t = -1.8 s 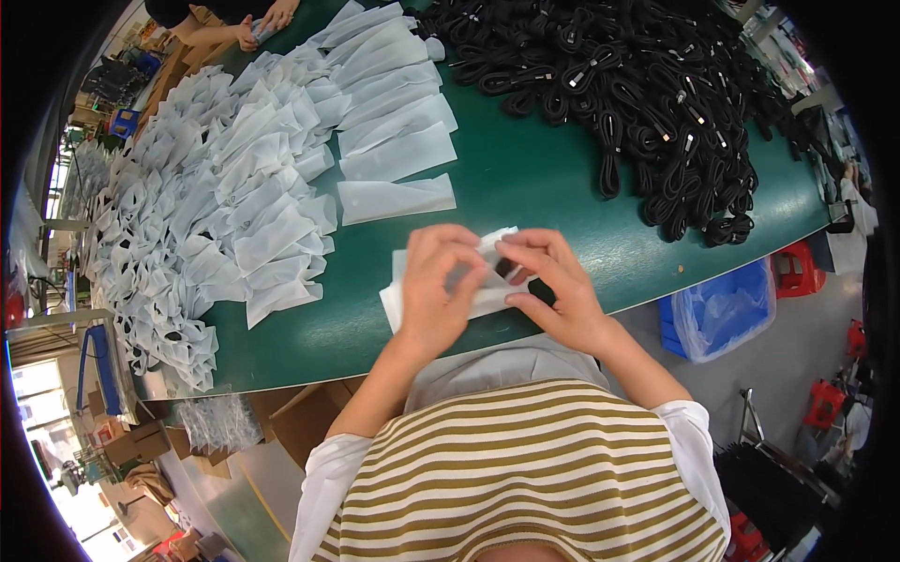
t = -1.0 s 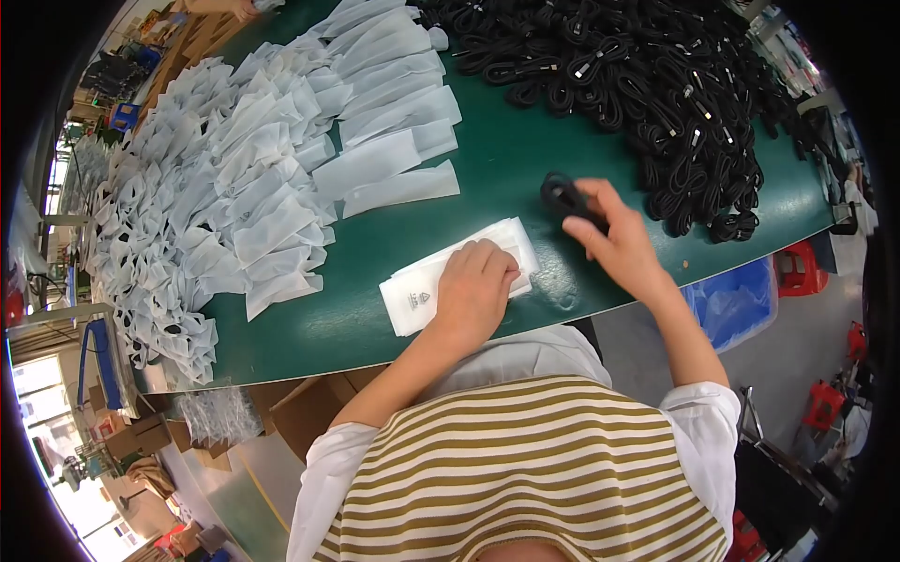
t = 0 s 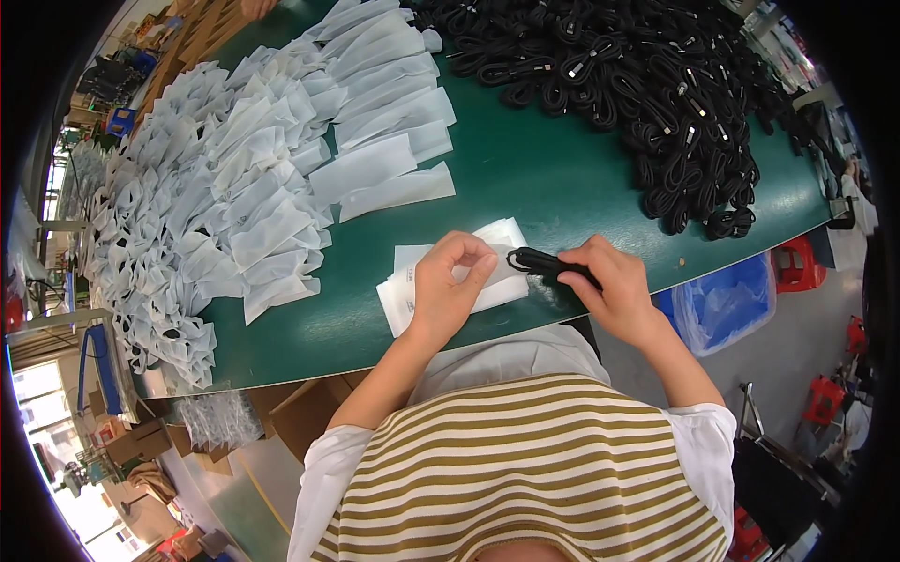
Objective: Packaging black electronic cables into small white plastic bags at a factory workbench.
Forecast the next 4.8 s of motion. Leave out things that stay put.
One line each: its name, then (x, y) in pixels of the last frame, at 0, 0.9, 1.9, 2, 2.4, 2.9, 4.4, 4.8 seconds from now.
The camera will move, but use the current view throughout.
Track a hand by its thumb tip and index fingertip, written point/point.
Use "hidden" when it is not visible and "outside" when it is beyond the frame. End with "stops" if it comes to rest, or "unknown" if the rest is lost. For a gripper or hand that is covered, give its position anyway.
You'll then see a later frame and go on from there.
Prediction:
filled white plastic bag: (397, 191) (397, 191) (397, 191) (397, 191) (405, 144) (403, 157) stops
coiled black cable: (551, 266) (496, 256) hidden hidden hidden hidden hidden hidden
small white plastic bag: (447, 264) (463, 258) (434, 226) (424, 219) (421, 187) (411, 186) stops
coiled black cable: hidden hidden hidden hidden hidden (602, 115) (576, 231) (559, 262)
left hand: (494, 260)/(488, 259) (487, 256)/(482, 257) (408, 253)/(402, 231) (403, 245)/(397, 215) (430, 214)/(417, 153) (484, 261)/(472, 226) (501, 268)/(502, 264) (493, 266)/(490, 261)
right hand: (565, 277)/(567, 257) (515, 269)/(518, 249) (429, 138)/(441, 151) (411, 152)/(434, 151) (530, 77)/(534, 66) (605, 122)/(608, 97) (600, 240)/(600, 219) (583, 270)/(583, 254)

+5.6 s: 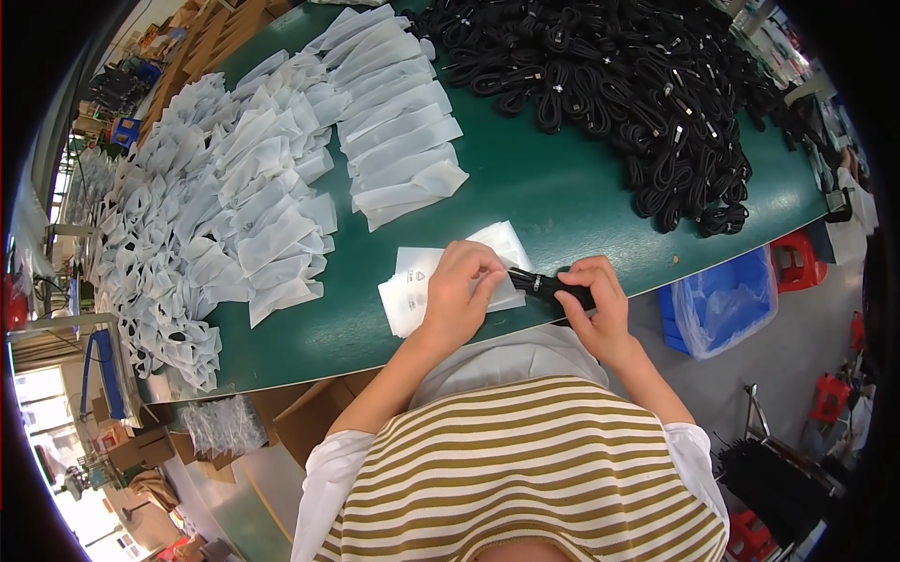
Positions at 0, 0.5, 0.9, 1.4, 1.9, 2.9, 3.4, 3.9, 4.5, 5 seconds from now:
coiled black cable: (541, 285) (478, 263) hidden hidden hidden hidden hidden hidden hidden hidden
small white plastic bag: (453, 270) (462, 262) (430, 219) (427, 209) (396, 135) (398, 143) stops
coiled black cable: hidden hidden hidden hidden hidden (554, 150) (553, 283) (513, 282) hidden hidden
small white plastic bag: hidden hidden (459, 278) (459, 278) (459, 278) (450, 279) (452, 283) (456, 283) (394, 175) (392, 178)
coiled black cable: hidden hidden hidden hidden hidden hidden (574, 132) (574, 132) (581, 131) (551, 271)
left hand: (496, 273)/(493, 271) (487, 265)/(474, 256) (443, 254)/(428, 222) (440, 230)/(454, 172) (424, 155)/(426, 107) (510, 282)/(504, 276) (494, 273)/(491, 271) (485, 272)/(482, 271) (429, 183)/(421, 171) (497, 283)/(496, 273)
right hand: (568, 285)/(566, 275) (515, 280)/(516, 264) (464, 192)/(463, 189) (484, 178)/(495, 177) (546, 117)/(554, 95) (568, 164)/(568, 148) (573, 286)/(566, 275) (517, 292)/(507, 264) (576, 140)/(578, 117) (581, 269)/(568, 256)

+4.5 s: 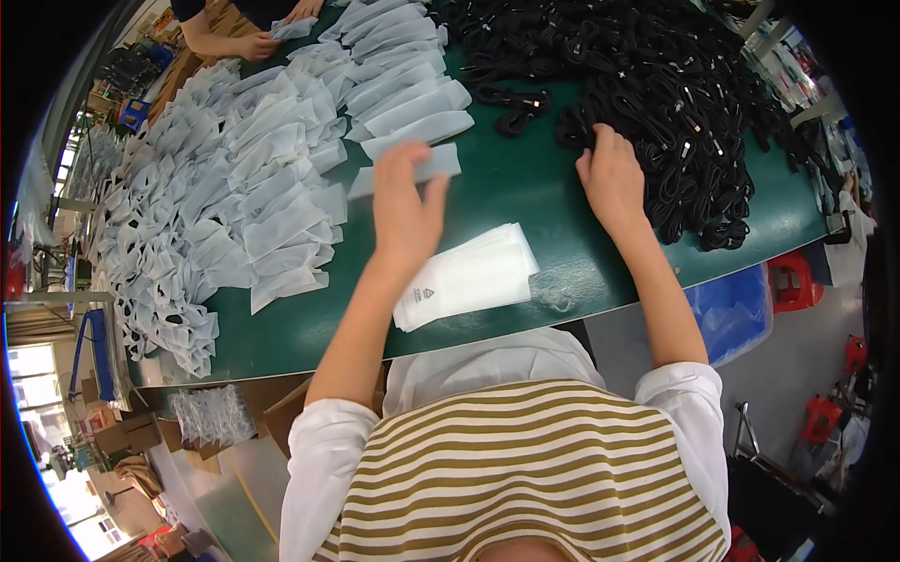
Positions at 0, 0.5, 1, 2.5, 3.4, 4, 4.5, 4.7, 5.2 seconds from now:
coiled black cable: (591, 140) (557, 273) (523, 279) hidden hidden hidden hidden hidden hidden
small white plastic bag: (465, 277) (454, 279) (455, 268) (422, 203) stops
coiled black cable: (510, 98) (510, 98) (510, 98) (571, 248) (497, 266) hidden hidden hidden hidden
small white plastic bag: hidden hidden hidden (454, 278) (472, 270) (393, 154) (402, 185) stops
coiled black cable: hidden hidden hidden (526, 120) (526, 120) (528, 122) (549, 215) (553, 263) (539, 282)
left hand: (442, 181)/(435, 168) (502, 284)/(501, 274) (501, 274)/(497, 269) (506, 280)/(506, 274) (485, 264)/(477, 260) (383, 131)/(373, 126) (498, 275)/(495, 268) (498, 274)/(493, 268) (506, 284)/(508, 281)
right hand: (585, 149)/(588, 127) (585, 273)/(573, 260) (539, 282)/(533, 274) (602, 257)/(597, 258) (505, 283)/(501, 251) (540, 122)/(524, 103) (555, 223)/(547, 201) (565, 268)/(555, 242) (547, 292)/(536, 273)

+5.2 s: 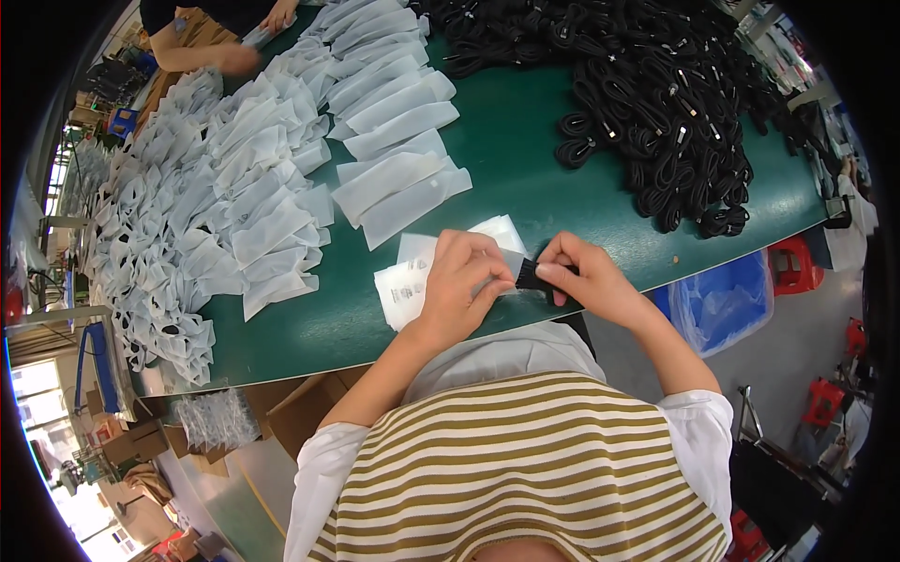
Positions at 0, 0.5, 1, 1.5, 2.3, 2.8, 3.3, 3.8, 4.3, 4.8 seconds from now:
small white plastic bag: (402, 129) (402, 129) (402, 129) (411, 74) stops
small white plastic bag: (408, 201) (408, 201) (404, 190) (398, 132) hidden hidden hidden hidden hidden hidden
coiled black cable: (534, 275) (467, 257) hidden hidden hidden hidden hidden hidden hidden hidden
small white plastic bag: (454, 263) (457, 265) (391, 221) (388, 161) (384, 168) stops
coiled black cable: (582, 145) (582, 145) (581, 136) (574, 139) (546, 269) (547, 258) (523, 268) (444, 247) hidden hidden
small white plastic bag: hidden hidden (451, 272) (451, 272) (449, 273) (440, 276) (459, 267) (432, 250) (401, 189) (400, 199)
coiled black cable: hidden hidden hidden hidden (580, 124) (580, 124) (580, 124) (580, 124) (577, 123) (563, 180)
left hand: (501, 279)/(502, 276) (467, 243)/(463, 237) (419, 222)/(425, 178) (422, 161)/(427, 117) (488, 264)/(486, 260) (488, 266)/(485, 264) (487, 263)/(479, 260) (432, 225)/(427, 221) (422, 202)/(428, 171) (477, 269)/(472, 264)
right hand: (543, 285)/(530, 266) (486, 262)/(484, 236) (576, 156)/(560, 130) (574, 161)/(574, 135) (557, 276)/(540, 247) (556, 268)/(552, 242) (529, 276)/(520, 250) (456, 256)/(445, 240) (592, 139)/(571, 108) (575, 173)/(588, 159)

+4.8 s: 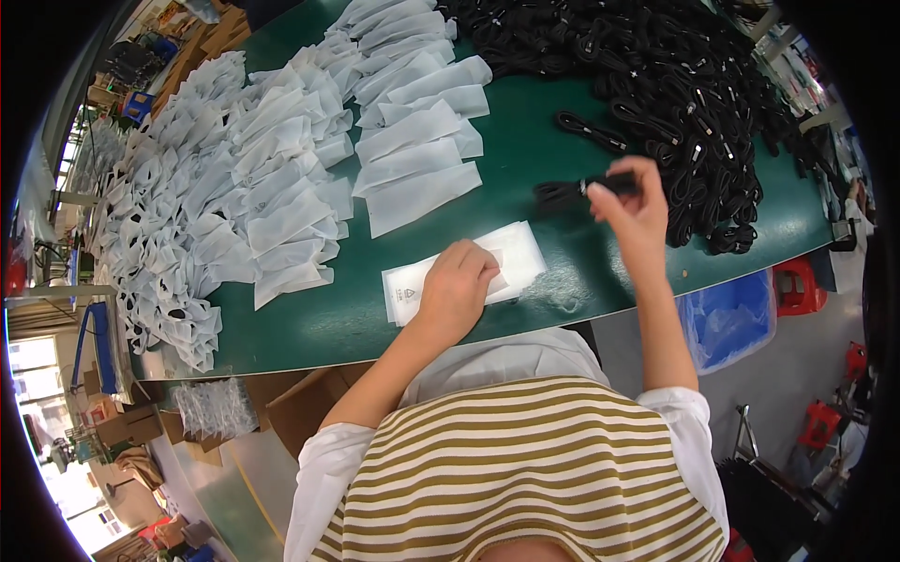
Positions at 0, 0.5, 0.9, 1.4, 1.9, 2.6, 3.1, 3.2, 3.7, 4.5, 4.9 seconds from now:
coiled black cable: (585, 190) (547, 265) (553, 267) (547, 277) (556, 271) (538, 302) (509, 303) hidden hidden hidden hidden
small white plastic bag: (453, 278) (449, 279) (441, 255) (448, 260) (444, 262) (455, 258) (502, 301) (491, 310) (454, 221) (448, 206) (450, 209)
coiled black cable: hidden hidden hidden hidden hidden hidden hidden hidden hidden (487, 87) (466, 80)
left hand: (493, 272)/(488, 266) (490, 263)/(486, 259) (488, 264)/(484, 261) (490, 265)/(487, 262) (487, 260)/(486, 257) (503, 264)/(499, 264) (524, 262)/(513, 263) (519, 252)/(514, 248) (439, 233)/(431, 194) (448, 229)/(408, 141) (446, 231)/(408, 145)
right hand: (596, 184)/(608, 171) (560, 256)/(572, 273) (575, 254)/(579, 275) (566, 275)/(578, 282) (572, 274)/(581, 284) (555, 309)/(572, 304) (538, 285)/(553, 264) (512, 270)/(518, 251) (483, 172)/(483, 159) (431, 122)/(424, 104) (465, 96)/(463, 83)

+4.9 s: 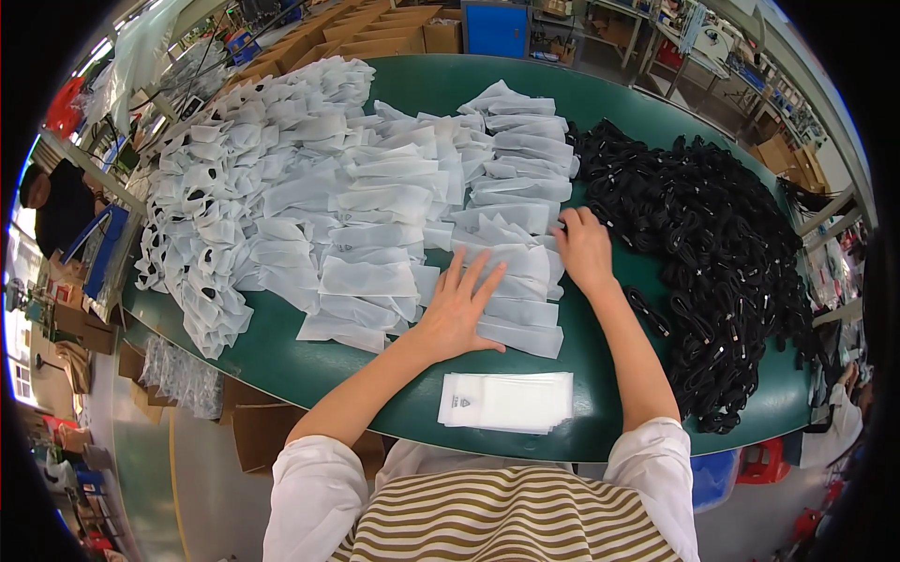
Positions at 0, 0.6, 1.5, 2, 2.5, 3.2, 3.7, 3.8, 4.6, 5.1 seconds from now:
bunch of filled white plastic bags: (506, 285) (506, 294) (367, 198) (384, 169) (406, 175) stops
coiled black cable: (570, 225) (605, 254) (605, 254) (605, 254) (597, 272) (581, 406) (564, 417) (555, 411) (549, 379) hidden
small white plastic bag: (506, 402) (506, 402) (506, 402) (506, 402) (506, 402) (493, 396) (514, 392) (518, 393) (532, 400) (522, 300)
left hand: (497, 349)/(505, 265) (493, 358)/(508, 275) (365, 211)/(380, 163) (325, 226)/(300, 165) (502, 391)/(508, 371) (530, 399)/(529, 397) (548, 408)/(546, 404) (548, 402)/(545, 398) (552, 353)/(568, 346) (516, 307)/(527, 280)
right hand: (559, 235)/(563, 223) (533, 256)/(538, 247) (375, 148)/(369, 141) (382, 168)/(371, 155) (616, 281)/(604, 263) (594, 413)/(597, 405) (571, 429)/(574, 410) (566, 425)/(571, 403) (558, 392)/(564, 387) (647, 326)/(653, 314)

